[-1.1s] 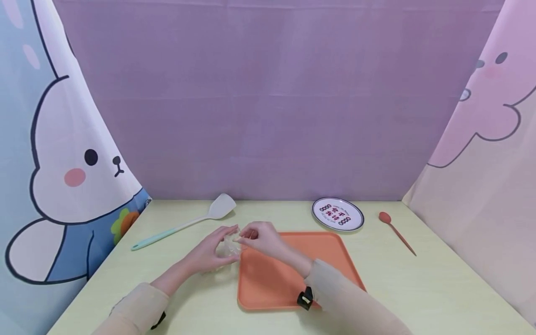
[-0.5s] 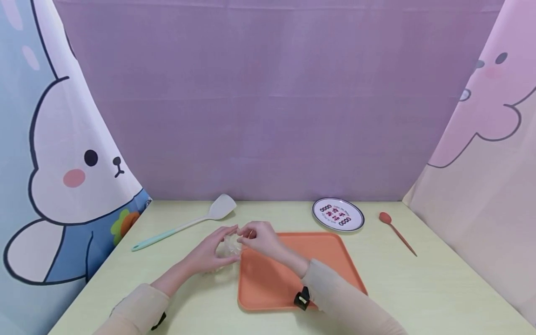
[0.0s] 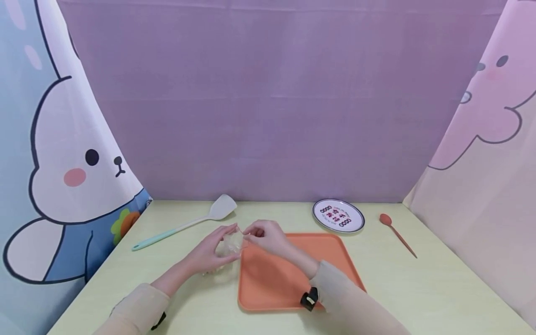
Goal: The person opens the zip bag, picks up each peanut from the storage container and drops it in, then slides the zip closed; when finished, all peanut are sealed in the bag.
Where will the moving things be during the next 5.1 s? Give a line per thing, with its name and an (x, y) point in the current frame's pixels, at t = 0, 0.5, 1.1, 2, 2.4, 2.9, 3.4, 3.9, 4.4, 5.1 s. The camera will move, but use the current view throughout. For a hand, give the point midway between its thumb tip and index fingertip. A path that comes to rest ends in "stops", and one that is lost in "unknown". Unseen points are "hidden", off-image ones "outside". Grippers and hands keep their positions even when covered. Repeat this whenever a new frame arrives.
clear zip bag with peanuts: (229, 250) (226, 251) (227, 256) (279, 235) (287, 234) (285, 240) (282, 239) (278, 240) (277, 239) (253, 230)
left hand: (236, 240) (235, 237) (230, 228) (263, 214) (270, 216) (275, 220) (275, 220) (267, 221) (262, 218) (235, 210)
right hand: (242, 236) (240, 252) (235, 244) (291, 214) (297, 216) (280, 220) (280, 221) (286, 224) (295, 224) (268, 214)

